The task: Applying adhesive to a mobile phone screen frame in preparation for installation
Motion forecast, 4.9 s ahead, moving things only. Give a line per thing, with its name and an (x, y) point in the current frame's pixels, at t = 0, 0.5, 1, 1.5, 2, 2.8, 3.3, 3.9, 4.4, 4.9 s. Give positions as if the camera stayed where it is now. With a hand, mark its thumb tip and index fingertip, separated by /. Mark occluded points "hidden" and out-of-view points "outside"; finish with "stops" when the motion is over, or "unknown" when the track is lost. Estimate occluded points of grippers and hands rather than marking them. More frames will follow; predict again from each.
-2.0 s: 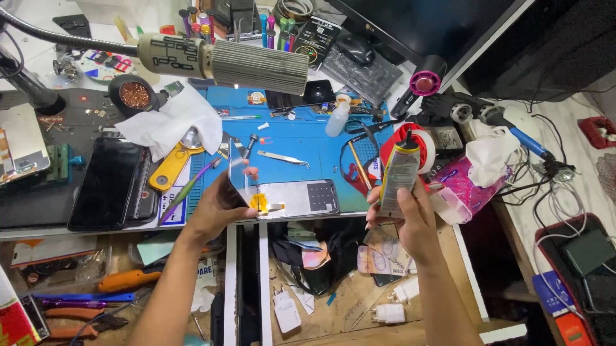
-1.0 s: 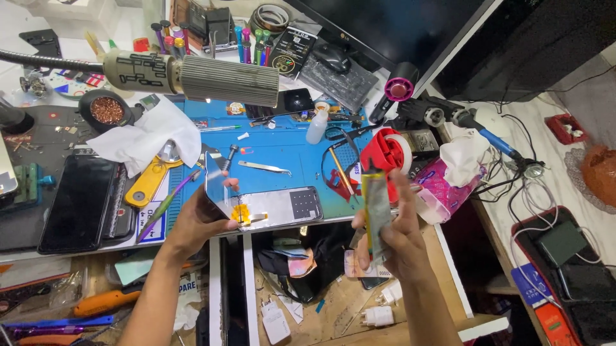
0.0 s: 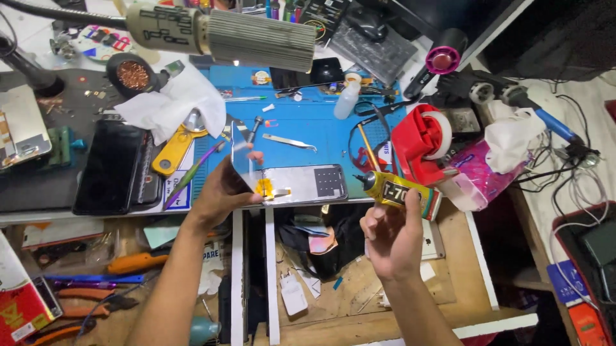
yellow T-7000 glue tube: (401, 194) (398, 198) (394, 222) (381, 226) (382, 223) (429, 226) (404, 268) (407, 229) (334, 186) (297, 187)
phone frame with attached screen: (278, 184) (276, 184) (273, 186) (274, 186) (274, 184) (290, 167) (281, 168) (279, 168) (264, 170) (258, 170)
left hand: (261, 205)/(250, 150) (258, 196)/(252, 150) (258, 200)/(251, 149) (260, 201)/(252, 151) (263, 207)/(251, 148) (270, 186)/(263, 148) (262, 194)/(254, 146) (262, 190)/(252, 149) (257, 195)/(247, 153) (257, 196)/(243, 149)
right hand: (413, 193)/(385, 190) (413, 197)/(385, 216) (385, 213)/(370, 212) (370, 216)/(365, 232) (371, 212)/(368, 210) (411, 219)/(417, 209) (411, 262)/(395, 273) (396, 224)/(407, 214) (305, 180)/(311, 166) (279, 172)/(282, 164)

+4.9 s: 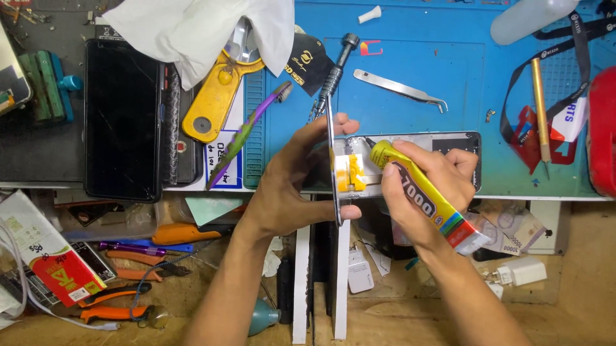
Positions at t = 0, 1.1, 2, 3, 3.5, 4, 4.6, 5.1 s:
left hand: (355, 213)/(336, 121) (357, 214)/(343, 125) (355, 214)/(342, 125) (356, 213)/(342, 128) (358, 215)/(343, 128) (359, 214)/(342, 130) stops
right hand: (390, 161)/(396, 145) (388, 156)/(388, 140) (390, 156)/(391, 139) (396, 154)/(395, 140) (393, 154)/(392, 140) (396, 155)/(394, 139) (401, 154)/(398, 140) (403, 154)/(401, 139)

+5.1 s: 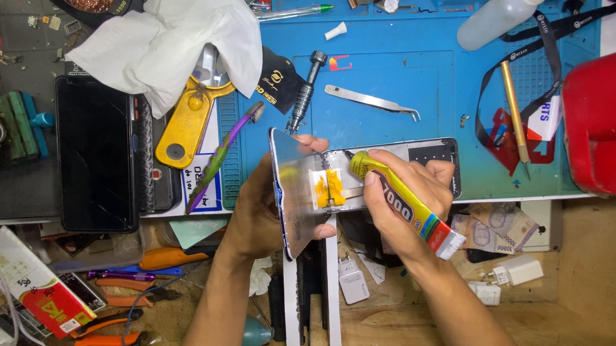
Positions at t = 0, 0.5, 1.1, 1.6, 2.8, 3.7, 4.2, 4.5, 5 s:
yellow T-7000 glue tube: (403, 203) (405, 203) (406, 204) (408, 204) (411, 204) (415, 203) (417, 206) stops
right hand: (374, 168)/(370, 154) (375, 169)/(372, 154) (378, 168)/(374, 155) (380, 169)/(377, 155) (382, 168)/(381, 154) (387, 170)/(384, 154) (389, 172)/(385, 154) stops

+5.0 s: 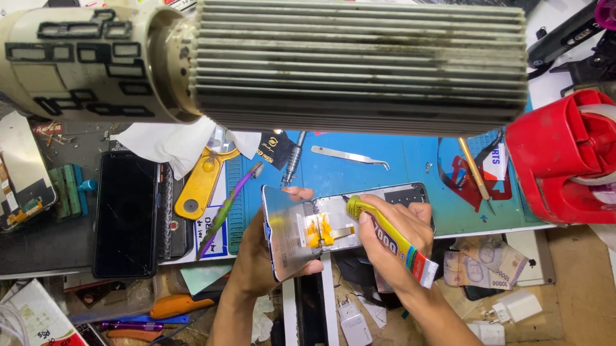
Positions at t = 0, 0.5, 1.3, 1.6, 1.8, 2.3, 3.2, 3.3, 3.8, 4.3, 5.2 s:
yellow T-7000 glue tube: (391, 240) (392, 240) (396, 240) (397, 240) (398, 239) (400, 240) (404, 239) (405, 239) (407, 239) stops
right hand: (367, 211)/(361, 198) (369, 211)/(364, 197) (372, 211)/(368, 196) (372, 210)/(368, 197) (373, 210)/(369, 196) (375, 210)/(372, 196) (379, 210)/(376, 196) (380, 210)/(376, 196) (381, 209)/(378, 195) (384, 208)/(381, 195) (386, 209)/(384, 194)

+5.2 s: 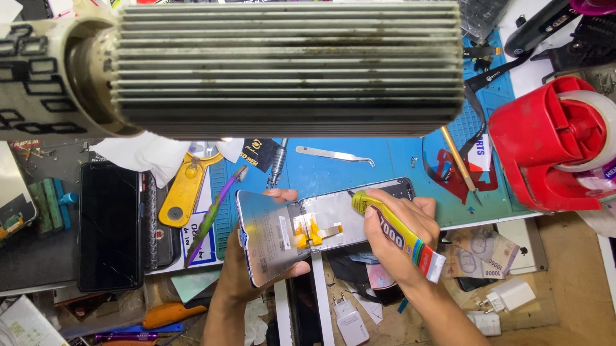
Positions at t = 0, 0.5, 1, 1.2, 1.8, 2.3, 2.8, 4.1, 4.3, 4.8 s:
yellow T-7000 glue tube: (397, 235) (401, 235) (415, 235) (411, 231) (405, 232) (409, 232) (405, 232) (409, 233) stops
right hand: (371, 207)/(368, 192) (373, 206)/(371, 191) (381, 211)/(381, 194) (378, 206)/(377, 192) (375, 206)/(372, 194) (379, 205)/(376, 193) (376, 206)/(372, 194) (381, 205)/(376, 193) stops

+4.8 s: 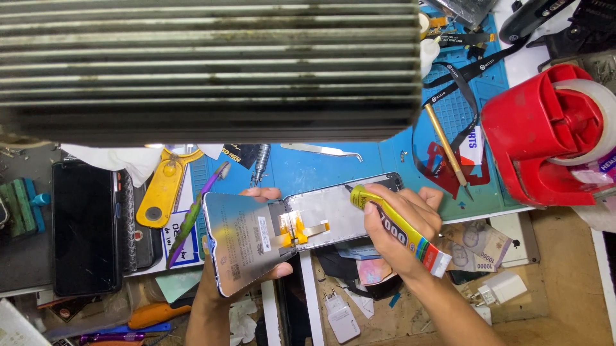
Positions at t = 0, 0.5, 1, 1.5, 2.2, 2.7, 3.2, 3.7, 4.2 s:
yellow T-7000 glue tube: (399, 231) (402, 230) (404, 229) (406, 228) (408, 228) (411, 228) (413, 228) stops
right hand: (371, 201)/(365, 188) (374, 200)/(368, 187) (377, 199)/(371, 186) (379, 198)/(374, 185) (381, 198)/(377, 185) (382, 198)/(380, 183) (384, 197)/(381, 182) stops

